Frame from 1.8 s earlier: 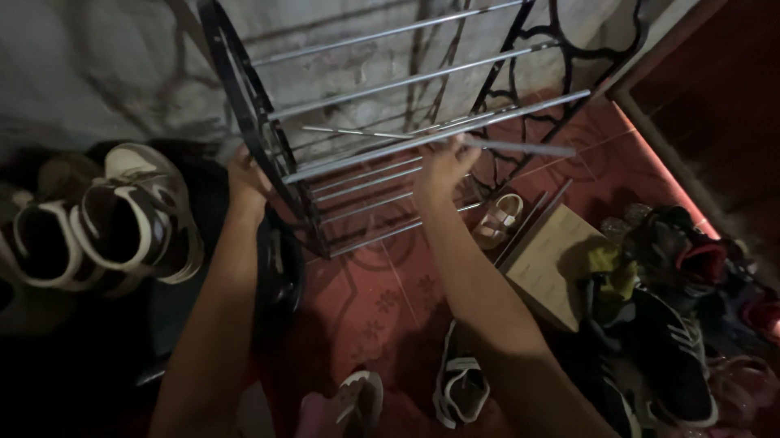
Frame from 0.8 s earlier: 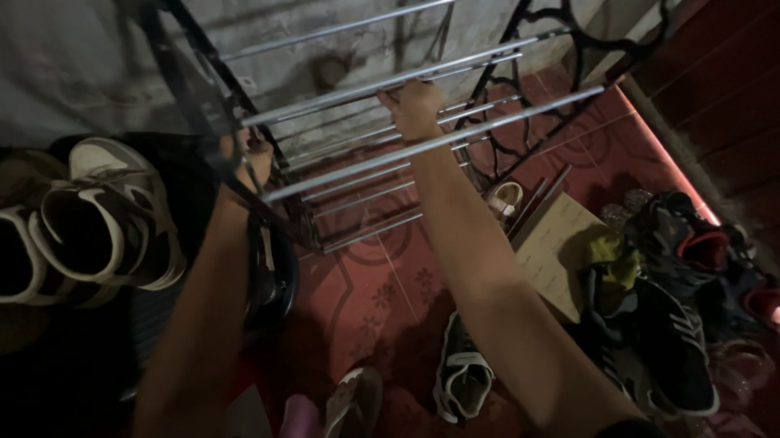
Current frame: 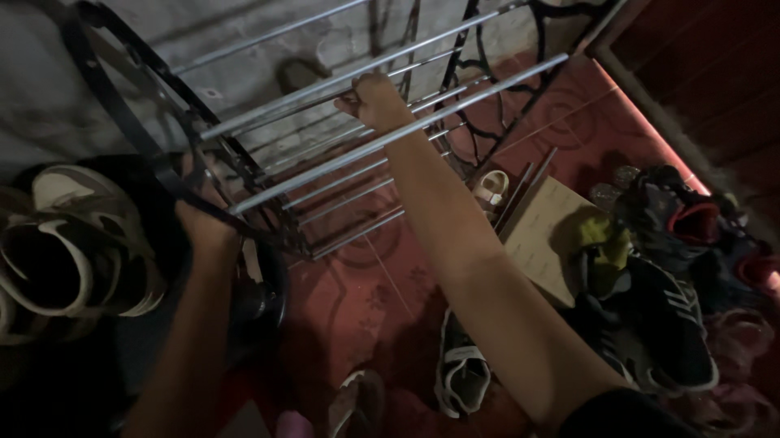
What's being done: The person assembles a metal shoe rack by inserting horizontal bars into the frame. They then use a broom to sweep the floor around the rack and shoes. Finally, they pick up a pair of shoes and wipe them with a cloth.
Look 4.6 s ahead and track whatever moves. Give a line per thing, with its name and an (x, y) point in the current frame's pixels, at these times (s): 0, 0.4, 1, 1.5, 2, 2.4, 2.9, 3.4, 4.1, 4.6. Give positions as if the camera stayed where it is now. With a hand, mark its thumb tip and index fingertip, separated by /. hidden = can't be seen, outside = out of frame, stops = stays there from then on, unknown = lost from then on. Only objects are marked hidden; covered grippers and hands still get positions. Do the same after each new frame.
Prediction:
black-sided metal shoe rack: (363, 131) (378, 129) (378, 129) (396, 125) (392, 134) (398, 131) (391, 134) (387, 140) (380, 148) (363, 155)
silver metal rod: (351, 95) (344, 89) (339, 113) (351, 111) (348, 113) hidden hidden hidden hidden (337, 115)
left hand: (218, 170)/(198, 154) (389, 253)/(385, 235) (432, 75)/(425, 62) (460, 72)/(452, 67) (459, 56)/(456, 64) (461, 54)/(461, 63) (462, 53)/(459, 67) (460, 54)/(457, 60) (460, 56)/(461, 64) (451, 51)/(451, 60)
right hand: (347, 87)/(348, 83) (379, 82)/(393, 73) (530, 96)/(525, 88) (488, 51)/(480, 40) (486, 44)/(482, 38) (485, 42)/(483, 40) (487, 44)/(483, 38) (486, 46)/(481, 32) stops

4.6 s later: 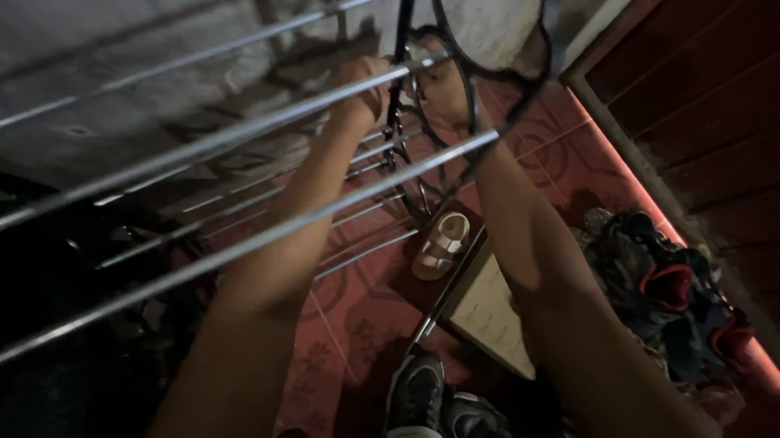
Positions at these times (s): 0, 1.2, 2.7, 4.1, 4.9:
black-sided metal shoe rack: (274, 195) (248, 171) (245, 172) (272, 179) (224, 188)
silver metal rod: (241, 146) hidden (306, 114) hidden (298, 127)
left hand: (383, 75)/(385, 85) (57, 258)/(60, 257) (114, 186)/(122, 193) (77, 186)/(87, 181) (72, 201)/(91, 188)
right hand: (420, 71)/(414, 54) (182, 188)/(154, 158) (148, 152)/(136, 145) (491, 189)/(485, 198) (165, 173)/(163, 159)

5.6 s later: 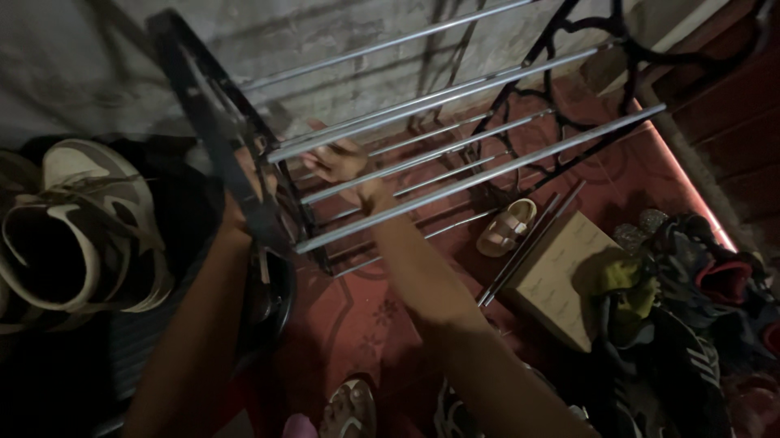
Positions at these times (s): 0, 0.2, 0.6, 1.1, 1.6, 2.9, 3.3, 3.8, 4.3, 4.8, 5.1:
black-sided metal shoe rack: (420, 156) (427, 159) (438, 156) (446, 154) (442, 149) (434, 141) (440, 130) stops
silver metal rod: (402, 116) (433, 107) stops
silver metal rod: (390, 44) (390, 44) (390, 44) (390, 44) (390, 44) (390, 44) (420, 28) (422, 11) (429, 17) (434, 8) (445, 1)
left hand: (255, 155)/(264, 151) (277, 174)/(278, 169) (273, 155)/(274, 152) (279, 153)/(278, 150) (282, 142)/(279, 138) (269, 84)/(254, 67) (275, 84)/(270, 69) (276, 76)/(281, 76) (276, 75)/(271, 57) (274, 75)/(274, 66) (279, 73)/(278, 64)
right hand: (327, 154)/(321, 140) (436, 181)/(434, 166) (605, 85)/(598, 70) (595, 69)/(577, 56) (610, 64)/(587, 51) unknown

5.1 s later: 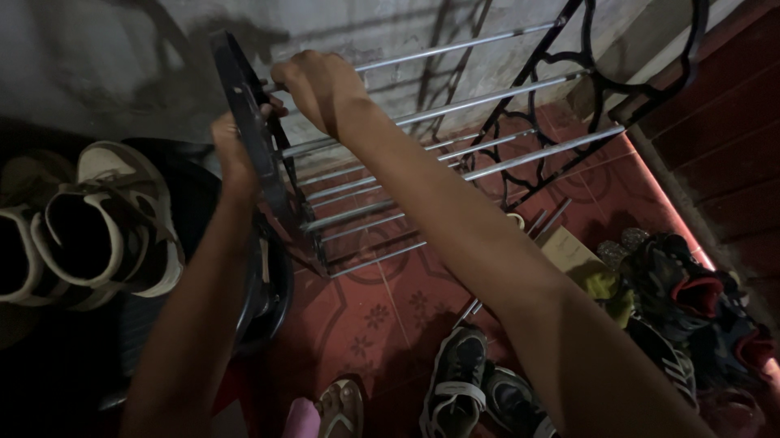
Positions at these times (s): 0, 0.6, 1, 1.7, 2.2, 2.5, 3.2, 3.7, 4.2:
black-sided metal shoe rack: (420, 163) (416, 173) (411, 168) (416, 162) (410, 170) (411, 168) (402, 171) (406, 159) (409, 174)
silver metal rod: (534, 225) (534, 225) (534, 225) (534, 225) (534, 225) (534, 225) (534, 225) (534, 225) (520, 275)
silver metal rod: (412, 56) (467, 110) (467, 110) (467, 110) (467, 110) (467, 110) hidden hidden hidden
left hand: (270, 106)/(269, 98) (233, 139)/(249, 119) (232, 149)/(245, 115) (241, 150)/(252, 122) (272, 206)/(290, 203) (267, 219)/(275, 194) (304, 233)/(300, 215) (286, 210)/(293, 187) (300, 262)/(305, 243)
right hand: (304, 87)/(290, 83) (569, 16)/outside (679, 88)/(616, 75) (681, 95)/(643, 77) (654, 137)/(608, 121) (640, 166)/(604, 139) (604, 153)/(579, 145) (630, 172)/(599, 173) (468, 299)/(474, 303)

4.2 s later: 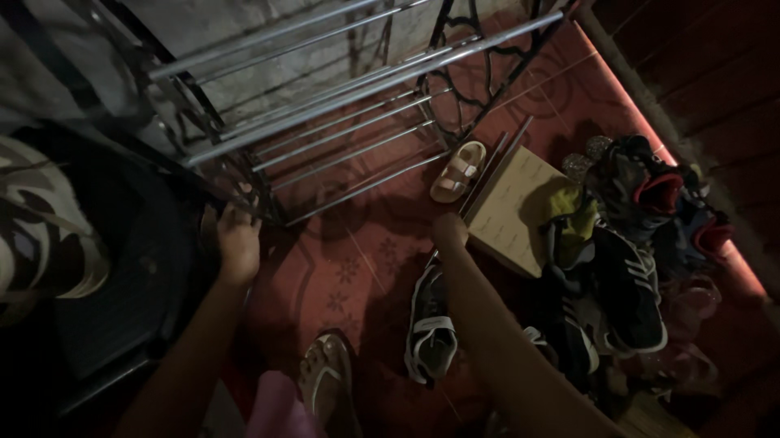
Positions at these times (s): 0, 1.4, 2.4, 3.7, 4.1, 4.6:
silver metal rod: (474, 189) (444, 167) (425, 144) (363, 139) (340, 136) (340, 130)
left hand: (235, 208)/(239, 189) (445, 154)/(460, 133) (461, 126)/(480, 107) (261, 199)/(210, 186) (243, 201)/(203, 169) (244, 190)/(227, 176)
right hand: (433, 225)/(440, 228) (474, 188)/(468, 189) (527, 92)/(520, 84) (296, 171)/(286, 158) (273, 168)/(267, 179) (273, 164)/(278, 165)

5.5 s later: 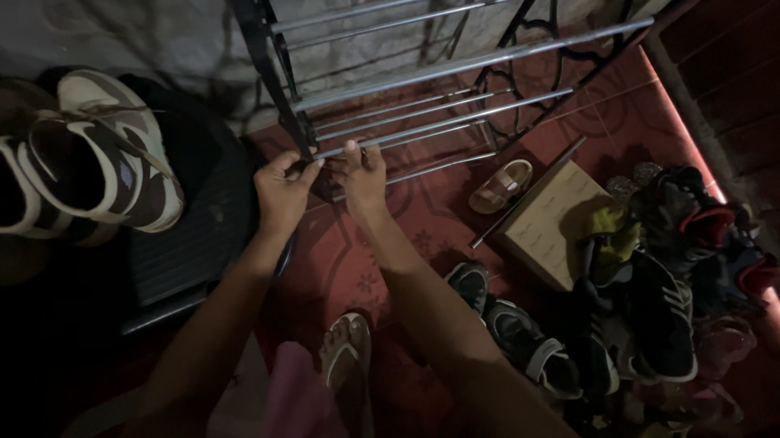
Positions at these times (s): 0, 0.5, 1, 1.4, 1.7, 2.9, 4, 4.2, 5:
black-sided metal shoe rack: (412, 85) (426, 89) (399, 78) (408, 83) (408, 82) (408, 82) (393, 93) (391, 93) (405, 89)
silver metal rod: (526, 192) (526, 192) (526, 192) (526, 192) (533, 199) (446, 182) (451, 171) (451, 171) (441, 168)
left hand: (319, 161)/(315, 153) (324, 163)/(310, 147) (338, 181)/(304, 146) (346, 187)/(306, 154) (356, 215)/(334, 188) (385, 235)/(385, 229) (394, 203)/(401, 188) (393, 206)/(399, 190) (393, 191)/(395, 178)
right hand: (350, 141)/(349, 141) (432, 154)/(440, 148) (557, 101)/(562, 77) (533, 138)/(537, 121) (462, 234)/(477, 229) (425, 241)/(409, 244) (531, 129)/(528, 121) (532, 128)/(527, 120) (490, 166)/(504, 153)

